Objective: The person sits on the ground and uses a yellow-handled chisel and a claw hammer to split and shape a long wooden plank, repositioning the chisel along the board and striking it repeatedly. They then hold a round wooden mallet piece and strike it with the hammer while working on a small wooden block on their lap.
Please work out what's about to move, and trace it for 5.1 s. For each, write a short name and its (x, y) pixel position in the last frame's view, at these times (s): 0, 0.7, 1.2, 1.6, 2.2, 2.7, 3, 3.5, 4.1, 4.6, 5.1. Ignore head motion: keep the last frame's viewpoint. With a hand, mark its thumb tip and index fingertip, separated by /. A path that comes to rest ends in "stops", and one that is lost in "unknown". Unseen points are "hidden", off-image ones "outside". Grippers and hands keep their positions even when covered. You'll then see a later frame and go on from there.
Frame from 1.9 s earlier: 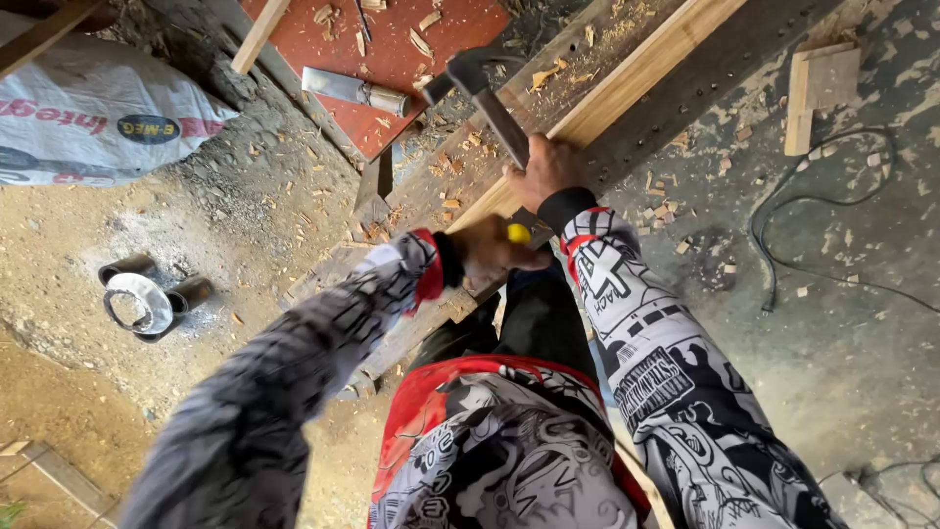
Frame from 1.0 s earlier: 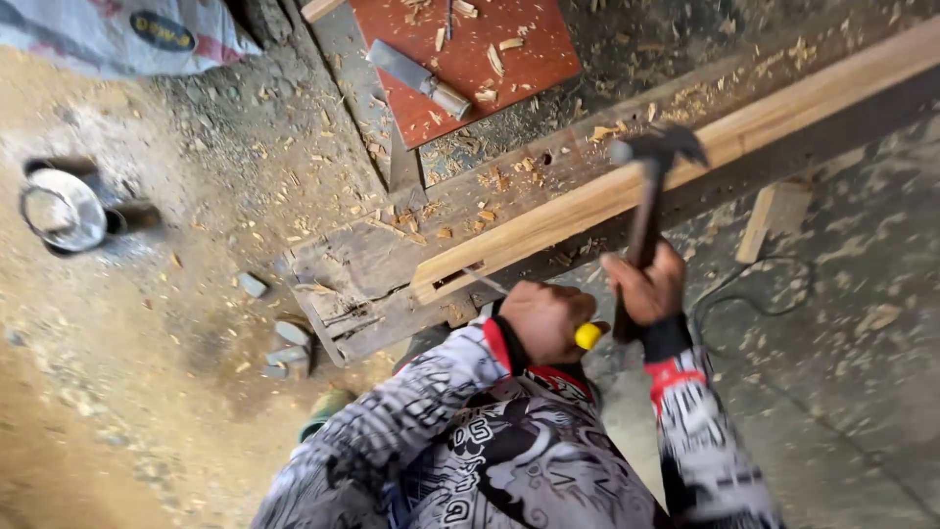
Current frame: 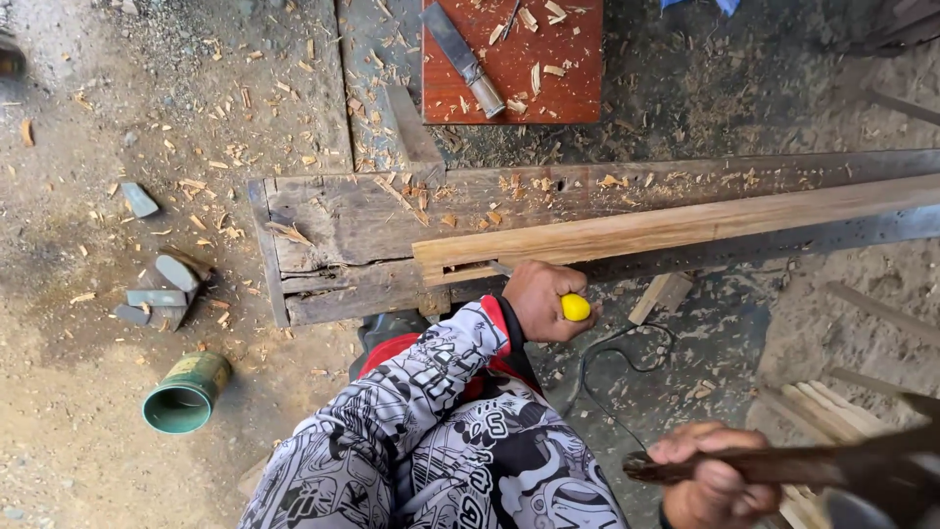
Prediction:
yellow-handled chisel: (558, 298) (529, 292) (549, 285) (488, 300) (546, 275) (540, 268) (536, 275) (491, 296) (549, 274) (542, 269) (537, 266)
claw hammer: (801, 467) (586, 349) (598, 337) (635, 381) (803, 441) (820, 408) (580, 331) (648, 373) (750, 369) (802, 384) (806, 398)
left hand: (598, 318)/(568, 308) (573, 315)/(556, 300) (571, 297)/(558, 286) (521, 317)/(493, 306) (571, 289)/(562, 274) (564, 286)/(554, 273) (560, 281)/(552, 267) (526, 300)/(495, 296) (578, 285)/(565, 273) (564, 282)/(557, 268) (560, 277)/(551, 267)
right hand: (719, 466)/(698, 449) (559, 383)/(573, 393) (563, 385)/(560, 379) (572, 407)/(582, 416) (788, 415)/(789, 419) (772, 381)/(770, 387) (553, 376)/(565, 377) (601, 391)/(610, 398) (666, 375)/(677, 378) (770, 367)/(762, 384) (748, 378)/(741, 386)

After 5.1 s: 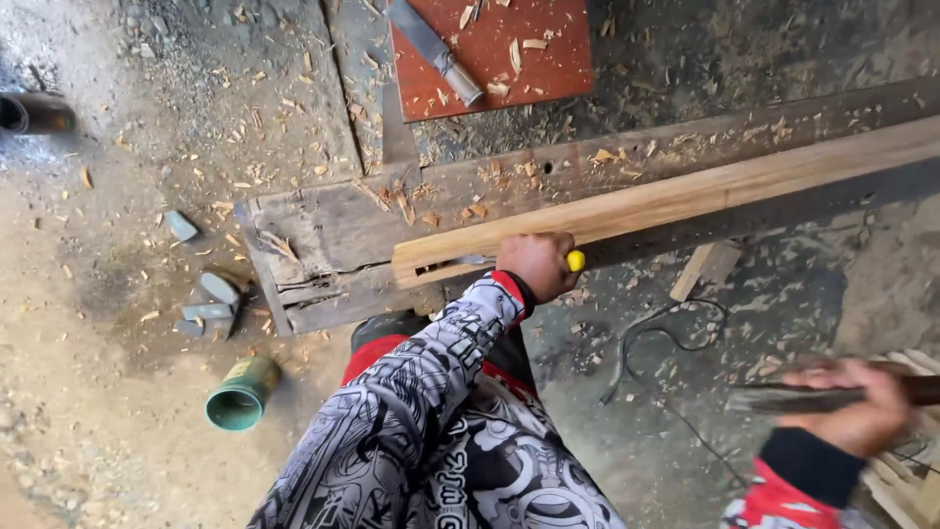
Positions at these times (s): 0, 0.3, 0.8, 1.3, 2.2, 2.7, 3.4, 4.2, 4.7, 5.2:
yellow-handled chisel: (546, 262) (539, 268) (428, 327) (590, 247) (567, 223) (552, 225) (482, 312) (537, 217) (502, 291) (554, 271)
claw hammer: (867, 394) (594, 327) (645, 364) (656, 359) (785, 309) (752, 279) (668, 299) (622, 285) (604, 169) (593, 132)
left hand: (571, 272)/(561, 262) (563, 271)/(554, 256) (471, 338)/(443, 330) (613, 284)/(600, 276) (577, 248)/(563, 239) (557, 247)/(547, 240) (516, 338)/(487, 324) (545, 244)/(539, 230) (534, 313)/(508, 302) (568, 295)/(540, 287)
right hand: (794, 372)/(786, 381) (566, 372)/(576, 373) (596, 394)/(608, 396) (607, 386)/(614, 394) (727, 328)/(728, 338) (694, 318)/(691, 327) (631, 340)/(639, 341) (602, 343)/(608, 342) (588, 223)/(610, 226) (581, 181)/(605, 179)

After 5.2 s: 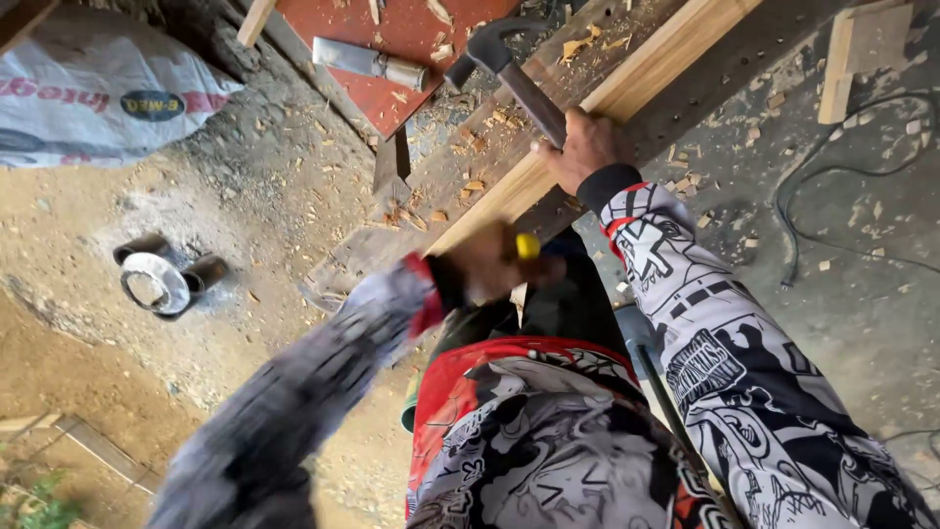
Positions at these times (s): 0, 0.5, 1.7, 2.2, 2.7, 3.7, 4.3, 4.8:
yellow-handled chisel: (521, 247) (419, 261) (435, 313) hidden hidden (502, 332) (603, 214) (603, 209)
claw hammer: (529, 96) (539, 104) (531, 306) (451, 312) (470, 328) (649, 316) (725, 315) (763, 290)
left hand: (541, 265)/(516, 266) (446, 283)/(415, 262) (470, 318)/(443, 314) (452, 374)/(449, 362) unknown
right hand: (539, 146)/(568, 131) (547, 154)/(578, 140) (530, 368)/(550, 353) (479, 362)/(508, 343) (491, 368)/(523, 349) (647, 351)/(637, 375) (725, 354)/(693, 368) (765, 324)/(728, 342)

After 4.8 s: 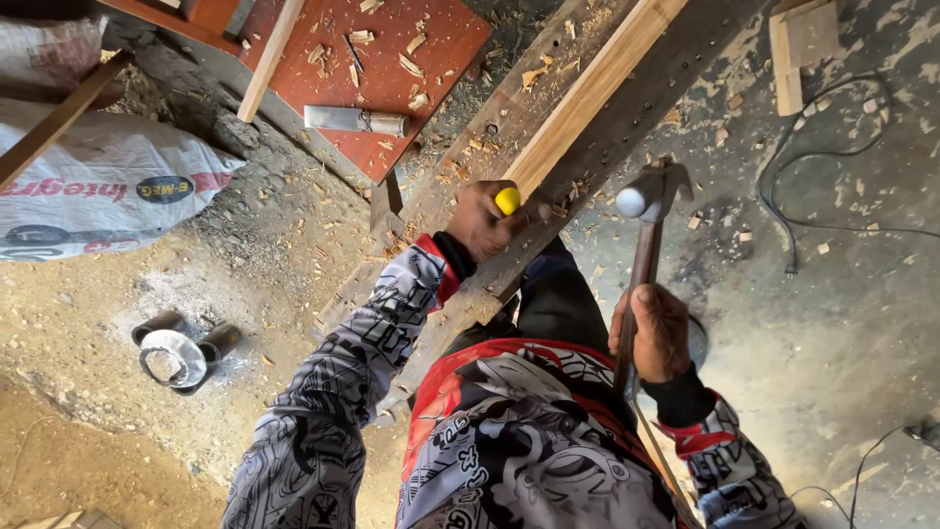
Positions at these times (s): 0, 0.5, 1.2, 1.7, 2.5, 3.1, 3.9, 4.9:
yellow-handled chisel: (505, 201) (520, 207) (515, 196) (510, 208) (499, 238) (424, 290) (367, 287) (422, 328)
claw hammer: (645, 262) (800, 155) (683, 160) (789, 155) (499, 114) (506, 108) (553, 151) (596, 344)
left hand: (540, 211)/(515, 221) (546, 221)/(532, 217) (534, 213)/(523, 210) (528, 225)/(518, 218) (526, 248)/(506, 251) (440, 290)/(415, 302) (411, 268)/(389, 284) (457, 332)/(434, 334)
right hand: (645, 291)/(624, 311) (811, 173)/(757, 206) (638, 229)/(644, 232) (718, 188)/(724, 201) (506, 163)/(531, 145) (516, 158)/(537, 142) (534, 203)/(564, 204) (562, 378)/(585, 385)

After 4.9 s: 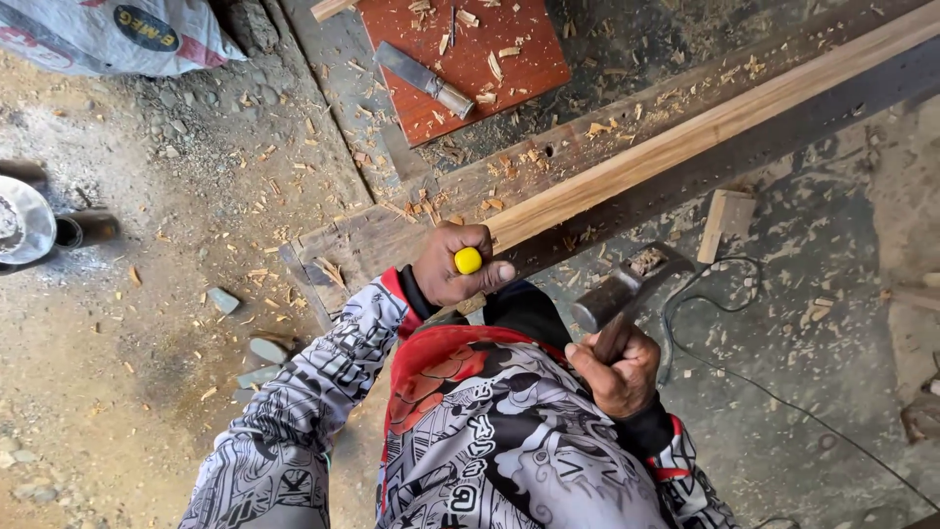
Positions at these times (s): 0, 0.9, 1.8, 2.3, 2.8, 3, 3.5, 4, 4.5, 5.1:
yellow-handled chisel: (467, 260) (471, 275) (512, 255) (428, 307) (449, 260) (463, 252) (494, 248) (508, 251) (521, 235) (524, 219)
claw hammer: (620, 320) (558, 290) (577, 165) (573, 147) (633, 145) (672, 151) (686, 157) (652, 157) (593, 221) (767, 97)
left hand: (508, 273)/(475, 271) (504, 297)/(492, 279) (544, 250)/(517, 250) (478, 257)/(465, 275) (471, 221)/(460, 243) (488, 213)/(473, 238) (524, 217)/(512, 242) (528, 215)/(521, 239) (547, 205)/(528, 222) (549, 193)/(531, 213)
right hand: (577, 346)/(598, 356) (551, 322)/(561, 327) (584, 197)/(604, 186) (585, 185)/(609, 173) (631, 187)/(651, 179) (662, 196)/(679, 190) (669, 206)/(685, 201) (645, 209)/(667, 198) (630, 260)/(624, 216) (680, 217)/(653, 189)

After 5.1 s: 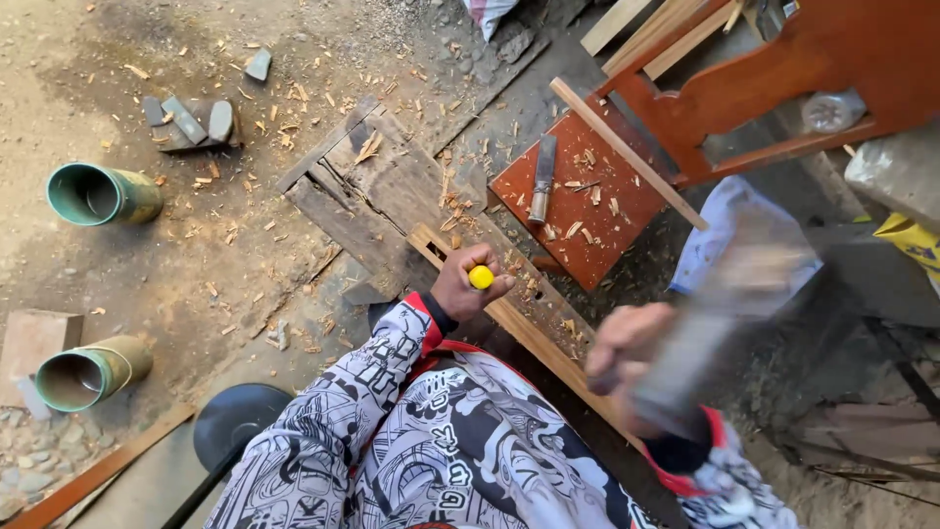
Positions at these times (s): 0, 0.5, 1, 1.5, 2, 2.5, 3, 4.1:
yellow-handled chisel: (479, 276) (416, 225) (482, 239) (452, 274) (454, 279) (456, 281) (463, 300) (490, 271)
claw hammer: (687, 345) (582, 330) (595, 330) (586, 329) (579, 330) (571, 320) (533, 326) (593, 265)
left hand: (509, 284)/(486, 280) (446, 220)/(437, 221) (522, 267)/(501, 267) (493, 287)/(469, 288) (494, 293)/(472, 291) (497, 297)/(473, 295) (488, 311)/(474, 303) (516, 280)/(503, 275)
right hand: (596, 352)/(587, 333) (572, 358)/(566, 363) (588, 367)/(580, 376) (581, 358)/(569, 361) (573, 359)/(562, 355) (567, 356)/(561, 322) (538, 363)/(550, 339) (560, 328)/(569, 327)

